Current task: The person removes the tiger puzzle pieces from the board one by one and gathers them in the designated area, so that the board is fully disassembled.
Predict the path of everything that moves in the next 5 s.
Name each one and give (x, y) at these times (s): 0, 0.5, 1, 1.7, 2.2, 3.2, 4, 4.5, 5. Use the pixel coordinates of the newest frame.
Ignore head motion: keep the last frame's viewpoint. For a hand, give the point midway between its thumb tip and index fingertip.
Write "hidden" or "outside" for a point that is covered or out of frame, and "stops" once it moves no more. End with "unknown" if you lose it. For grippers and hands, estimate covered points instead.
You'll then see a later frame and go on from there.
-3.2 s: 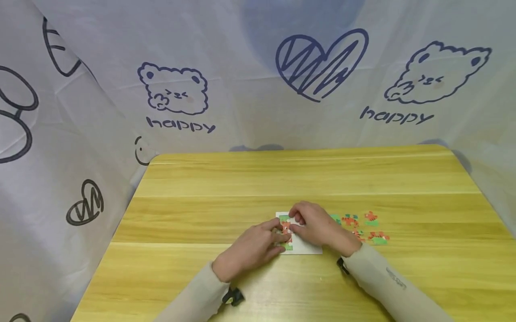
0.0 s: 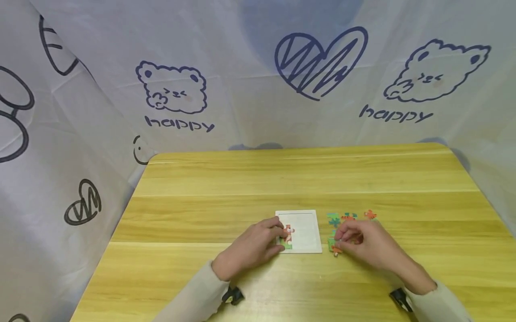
green and orange corner puzzle piece: (335, 247) (342, 257) (343, 258) hidden hidden hidden (344, 257) stops
orange and white tiger edge puzzle piece: (288, 230) (288, 230) (288, 230) (288, 230) (288, 230) (287, 231) (317, 231) (346, 243) (362, 255)
right hand: (330, 239) (336, 250) (335, 250) (305, 233) (286, 230) (287, 227) (317, 227) (344, 236) (356, 246)

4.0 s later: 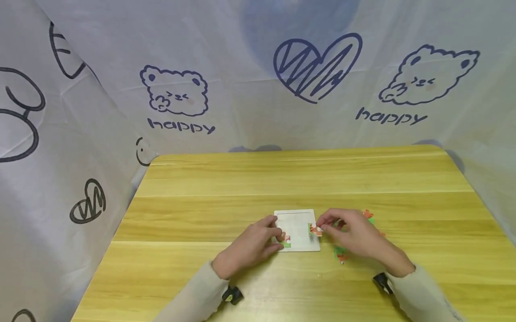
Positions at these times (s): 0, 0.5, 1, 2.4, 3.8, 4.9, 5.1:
orange and white tiger edge puzzle piece: (315, 230) (343, 241) (359, 253) hidden (362, 254) stops
green grass corner puzzle piece with tiger part: (286, 241) (286, 241) (286, 241) (286, 241) (286, 241) (285, 240) (293, 234)
right hand: (315, 225) (341, 234) (353, 244) (307, 240) (281, 238) (283, 231) (290, 226)

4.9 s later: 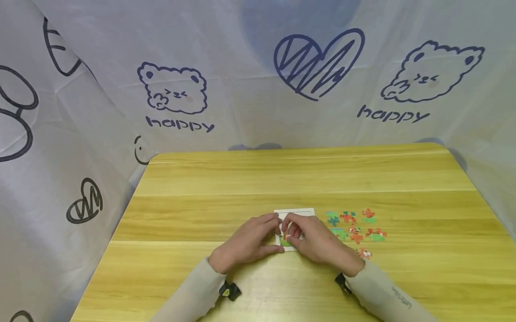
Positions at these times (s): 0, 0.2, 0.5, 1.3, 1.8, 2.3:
green grass corner puzzle piece with tiger part: (285, 240) (294, 234) (321, 235) (366, 236) (384, 252) (387, 254)
right hand: (283, 231) (291, 226) (315, 227) (360, 226) (372, 242) (376, 243)

